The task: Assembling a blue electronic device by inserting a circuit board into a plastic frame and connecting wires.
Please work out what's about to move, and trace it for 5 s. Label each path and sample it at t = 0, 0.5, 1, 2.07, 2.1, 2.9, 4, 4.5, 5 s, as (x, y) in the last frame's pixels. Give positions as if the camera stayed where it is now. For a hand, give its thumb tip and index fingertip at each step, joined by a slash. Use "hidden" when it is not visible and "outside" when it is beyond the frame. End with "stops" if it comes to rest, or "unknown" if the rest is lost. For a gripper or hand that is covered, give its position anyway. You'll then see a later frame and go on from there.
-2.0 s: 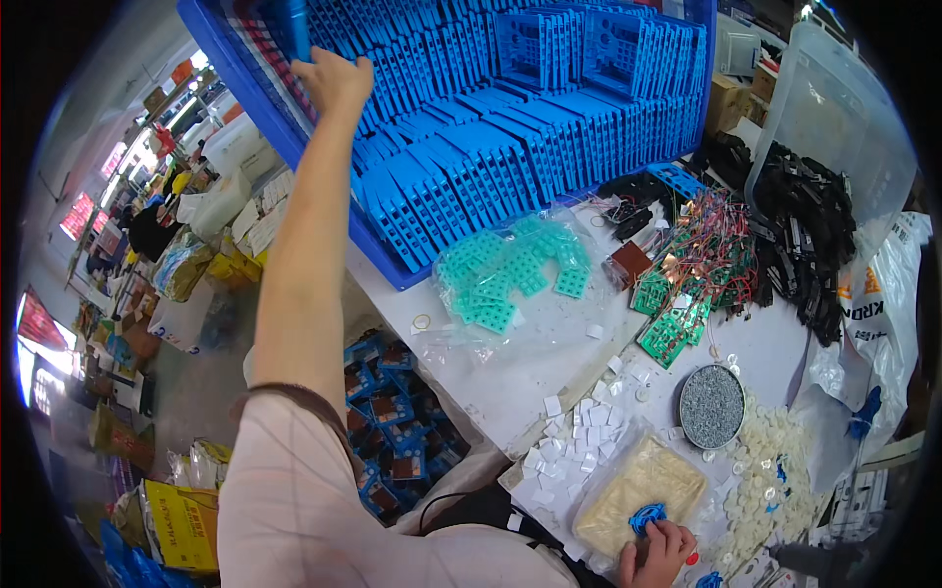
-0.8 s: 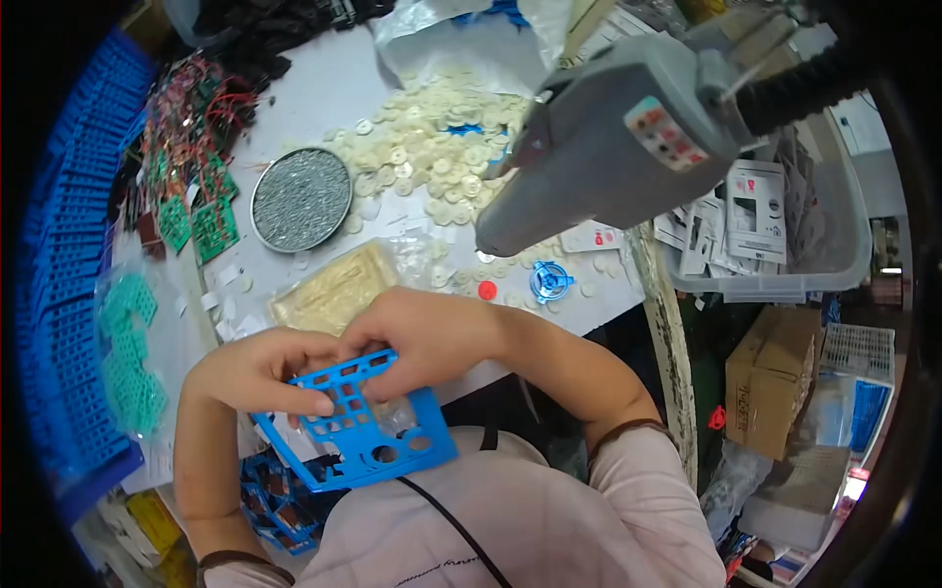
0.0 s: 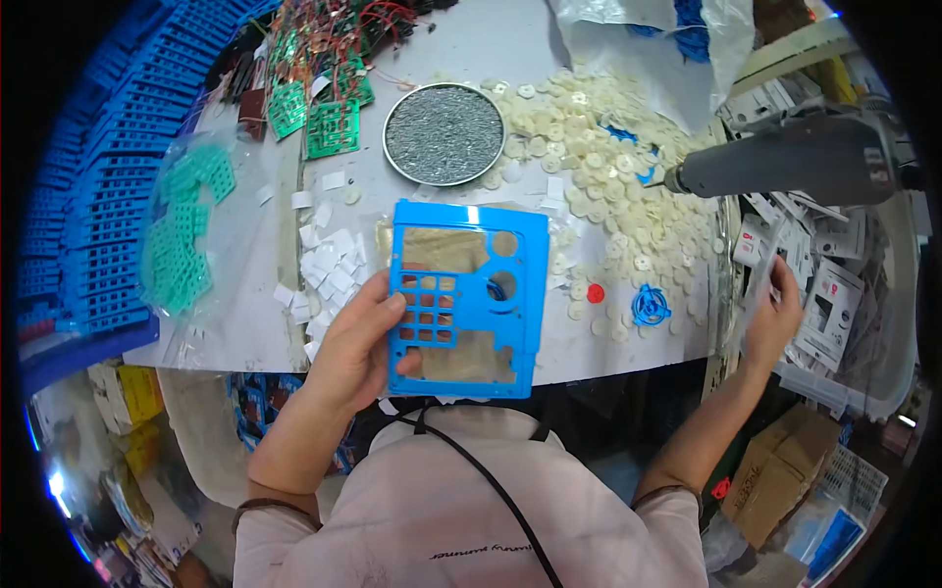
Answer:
blue plastic frame: (467, 300) (477, 363) (431, 314) (417, 317) (417, 317) (397, 317) (373, 313) (379, 309) (407, 310)
white printed faceplate: (760, 265) (466, 384) (410, 320) (399, 339) (398, 339) (376, 338) (360, 334) (369, 325) (399, 329)
left hand: (394, 292)/(420, 267) (411, 310)/(458, 301) (367, 330)/(314, 249) (360, 353)/(310, 262) (359, 353)/(310, 263) (333, 360)/(288, 260) (315, 345)/(276, 273) (304, 332)/(282, 276) (310, 279)/(332, 274)
right hand: (756, 276)/(765, 259) (462, 364)/(427, 336) (475, 347)/(467, 269) (469, 325)/(444, 282) (468, 325)/(443, 281) (405, 361)/(415, 278) (398, 359)/(401, 265) (418, 341)/(409, 265) (451, 359)/(450, 261)

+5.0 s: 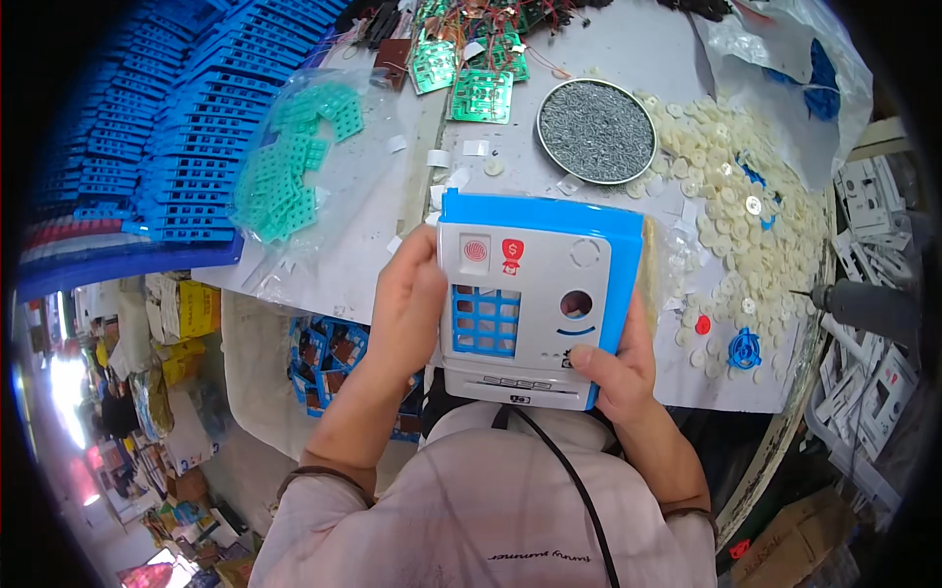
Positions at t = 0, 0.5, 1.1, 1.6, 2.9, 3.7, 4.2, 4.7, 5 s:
blue plastic frame: (534, 295) (572, 278) (528, 320) (590, 304) (583, 287) stops
white printed faceplate: (521, 313) (556, 293) (517, 344) (567, 328) (575, 291) (577, 282) stops
small white plastic disc: hidden hidden hidden hidden hidden hidden (697, 285) (614, 333) (606, 306)
left hand: (445, 239)/(465, 240) (472, 266)/(493, 278) (451, 253)/(467, 272) (394, 228)/(461, 229) (542, 270)/(515, 208) (571, 382)/(600, 342) (589, 361)/(599, 346) (593, 353)/(582, 346) (583, 342)/(601, 315)
right hand: (572, 356)/(588, 258) (607, 339)/(623, 246) (573, 376)/(584, 284) (637, 319)/(634, 287) (629, 254)/(640, 206) (699, 254)/(711, 225) (703, 281)/(699, 266) (624, 338)/(635, 335) (614, 312)/(628, 320)

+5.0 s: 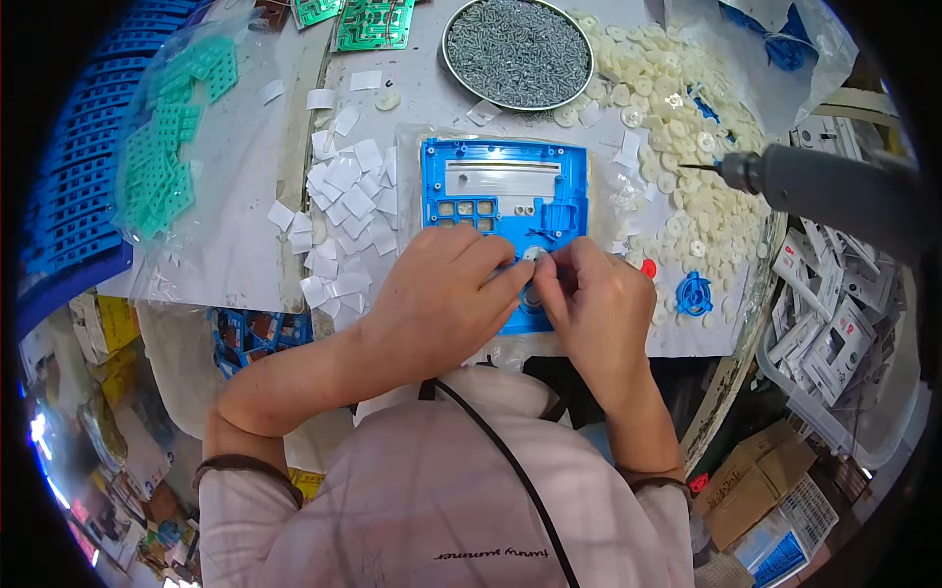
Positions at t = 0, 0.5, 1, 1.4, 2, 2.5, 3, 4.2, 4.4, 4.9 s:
gray electric screwdriver: (836, 196) (836, 196) (843, 268) (817, 197) (749, 423) (744, 421) (712, 347) (871, 278) stops
green rubber keypad: hidden hidden hidden hidden hidden hidden hidden (417, 285) (478, 364) (456, 244)
left hand: (509, 300)/(528, 269) (507, 301)/(531, 265) (516, 64)/(506, 55) (525, 45)/(511, 42) (538, 342)/(551, 330) (540, 342)/(548, 317) (523, 305)/(517, 286) (375, 216)/(414, 241) (461, 316)/(488, 326) (427, 298)/(439, 276)
right hand: (543, 262)/(562, 269) (541, 259)/(564, 270) (891, 263)/(902, 177) (825, 184)/(790, 81) (703, 517)/(739, 440) (689, 509)/(732, 436) (570, 305)/(612, 264) (528, 277)/(515, 210) (506, 339)/(483, 297) (468, 242)/(462, 203)

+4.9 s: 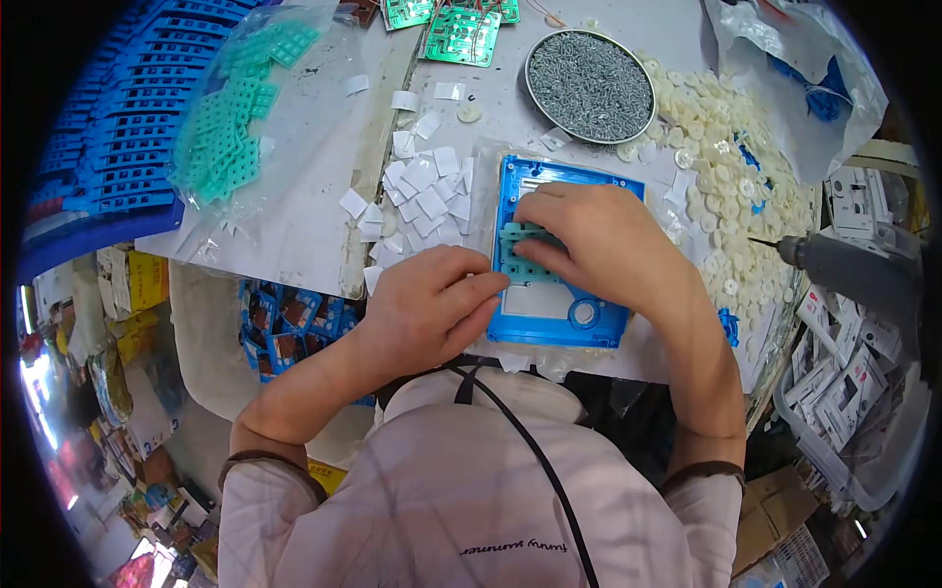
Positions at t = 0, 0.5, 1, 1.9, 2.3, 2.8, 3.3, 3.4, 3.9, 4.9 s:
green and brown circuit board with wires: (462, 35) (459, 36) outside (462, 223) (445, 220) (441, 239) (460, 250) (452, 253) (568, 395) (540, 249)
left hand: (485, 301)/(501, 282) (463, 66)/(436, 39) (390, 5)/outside (425, 228)/(445, 195) (390, 226)/(416, 181) (386, 253)/(407, 192) (415, 255)/(437, 212) (420, 262)/(436, 228) (532, 400)/(535, 369) (487, 307)/(489, 274)
right hand: (529, 255)/(528, 218) (503, 347)/(519, 240) (511, 337)/(519, 220) (587, 210)/(548, 208) (579, 248)/(562, 223) (562, 267)/(556, 228) (557, 285)/(525, 252) (613, 299)/(585, 270) (589, 424)/(600, 358) (558, 232)/(568, 214)

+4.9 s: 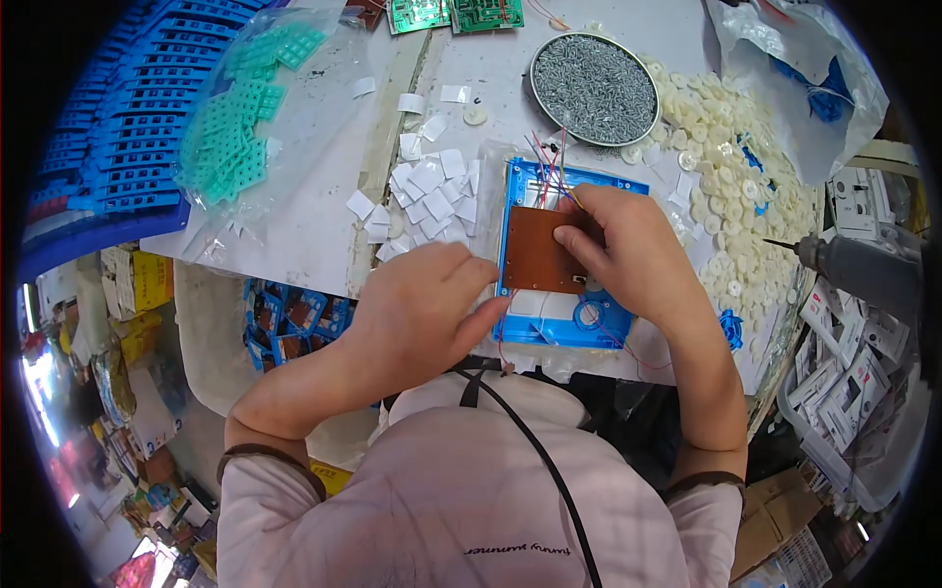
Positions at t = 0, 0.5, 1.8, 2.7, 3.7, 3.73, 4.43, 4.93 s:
gray electric screwdriver: (865, 275) (865, 275) (797, 386) (783, 321) (773, 358) (772, 358) (723, 364) (688, 408)
left hand: (494, 309)/(496, 276) (502, 328)/(526, 282) (557, 303)/(568, 293) (529, 287)/(533, 276) (540, 289)/(549, 280) (541, 291)/(549, 281) (573, 69)/(563, 74) (536, 225)/(538, 208)
right hand: (565, 234)/(574, 216) (530, 353)/(547, 273) (773, 478)/(789, 370) (725, 338)/(733, 266) (748, 446)/(736, 345) (742, 444)/(730, 344) (605, 405)/(629, 331) (534, 402)/(573, 368)

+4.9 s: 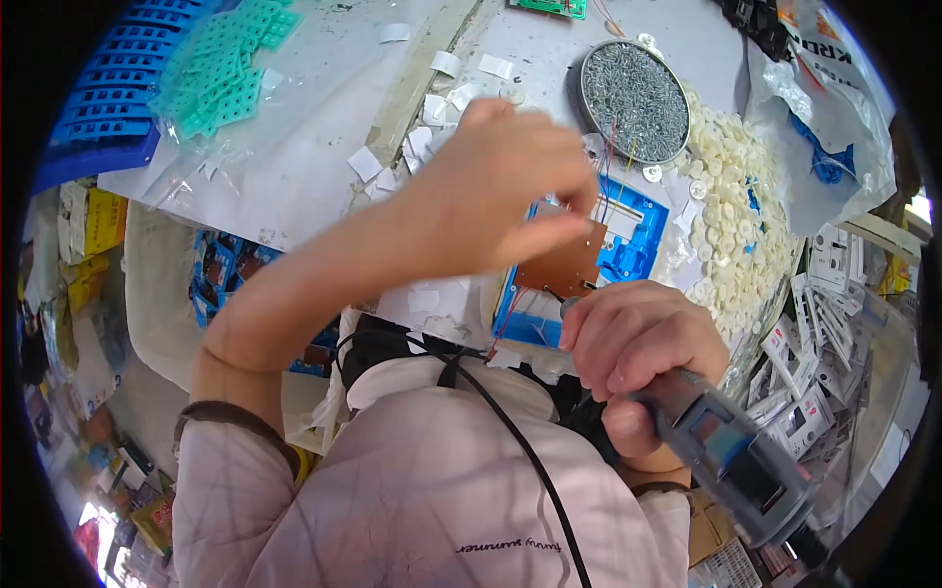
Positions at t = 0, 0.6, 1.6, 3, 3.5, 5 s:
gray electric screwdriver: (692, 426) (742, 398) (739, 321) (836, 379) stops
left hand: (565, 226)/(572, 209) (524, 289)/(538, 276) (515, 303)/(512, 286) (529, 310)/(518, 327) (521, 304)/(520, 299) (508, 311)/(507, 309)
right hand: (582, 419)/(618, 387) (719, 480)/(716, 394) (584, 283)/(618, 244) (542, 327)/(552, 312) (540, 310)/(540, 309) (542, 310)/(540, 310)

